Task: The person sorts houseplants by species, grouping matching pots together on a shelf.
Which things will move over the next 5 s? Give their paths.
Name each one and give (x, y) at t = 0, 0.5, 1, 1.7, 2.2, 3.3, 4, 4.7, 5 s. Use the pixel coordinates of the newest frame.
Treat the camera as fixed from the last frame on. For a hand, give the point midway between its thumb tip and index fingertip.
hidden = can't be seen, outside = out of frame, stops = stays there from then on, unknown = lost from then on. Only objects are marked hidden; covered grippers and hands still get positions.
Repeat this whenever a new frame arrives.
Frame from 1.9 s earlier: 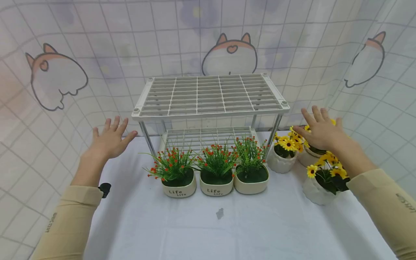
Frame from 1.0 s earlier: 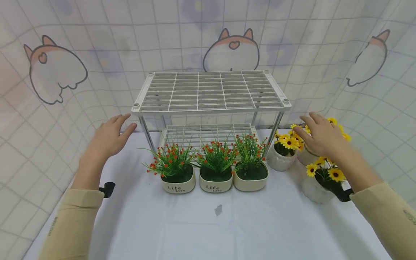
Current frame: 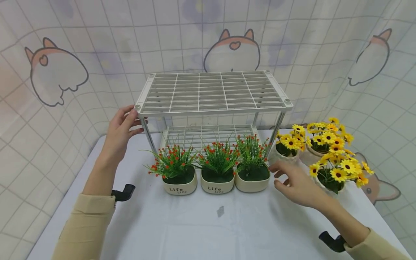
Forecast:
plain cream planter with orange flowers: (252, 176) (252, 176) (253, 178) (253, 178) (261, 175) (269, 159) (261, 147) (251, 103) (246, 90)
right hand: (267, 174) (260, 174) (259, 173) (258, 172) (266, 170) (275, 158) (268, 143) (258, 103) (254, 92)

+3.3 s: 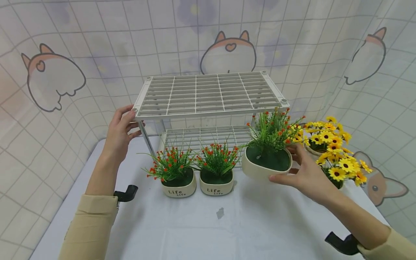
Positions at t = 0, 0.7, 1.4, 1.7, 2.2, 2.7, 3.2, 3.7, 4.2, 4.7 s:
plain cream planter with orange flowers: (267, 160) (258, 147) (247, 104) (242, 91) (223, 86) (205, 85) (183, 83) (168, 82) stops
right hand: (273, 158) (265, 143) (255, 103) (251, 93) (233, 87) (217, 86) (196, 85) (182, 84) (184, 84) (214, 107)

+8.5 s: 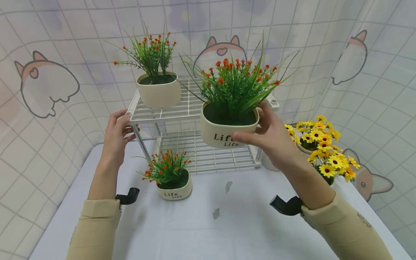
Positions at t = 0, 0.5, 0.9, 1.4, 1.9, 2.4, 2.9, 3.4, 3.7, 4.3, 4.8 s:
cream 'Life' planter with orange flowers: (229, 122) (215, 102) (211, 96) (204, 92) (201, 86) stops
right hand: (236, 117) (225, 97) (222, 94) (215, 90) (213, 86) (215, 86) (215, 133) (199, 177) (193, 181) (183, 180) (179, 178)

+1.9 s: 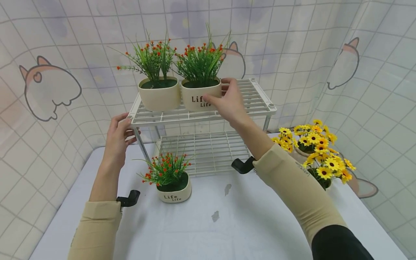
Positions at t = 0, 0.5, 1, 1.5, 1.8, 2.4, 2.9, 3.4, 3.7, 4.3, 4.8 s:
cream 'Life' planter with orange flowers: (174, 187) (174, 187) (174, 187) (174, 187) (174, 187) (173, 186) (173, 186) (173, 186) (173, 189) (189, 186) (211, 176)
right hand: (212, 90) (214, 90) (215, 136) (199, 179) (193, 183) (182, 182) (179, 181) (179, 181) (181, 181) (196, 178) (218, 169)

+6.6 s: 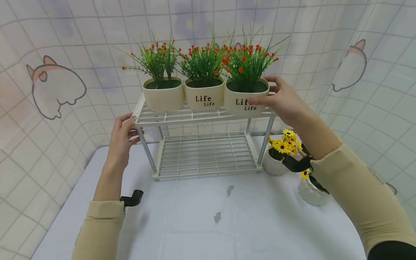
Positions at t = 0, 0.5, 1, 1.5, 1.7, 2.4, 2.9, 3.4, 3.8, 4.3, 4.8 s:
right hand: (253, 90) (252, 85) (257, 83) (268, 93) (270, 103) (288, 157) (306, 183) (322, 190) (316, 186) (316, 180) (313, 179)

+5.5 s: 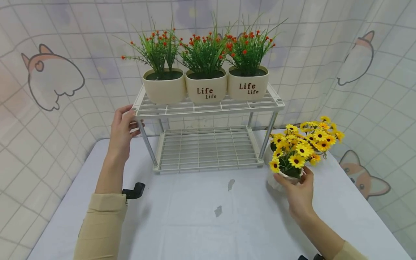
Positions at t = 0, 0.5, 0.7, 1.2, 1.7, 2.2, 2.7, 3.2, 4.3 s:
white pot of yellow daisies: (290, 170) (254, 164) (239, 161) (219, 155) (211, 151) (198, 150) (185, 149) (174, 149) (173, 149)
right hand: (285, 168) (254, 160) (240, 157) (220, 152) (216, 153) (204, 152) (191, 151) (181, 150) (219, 174)

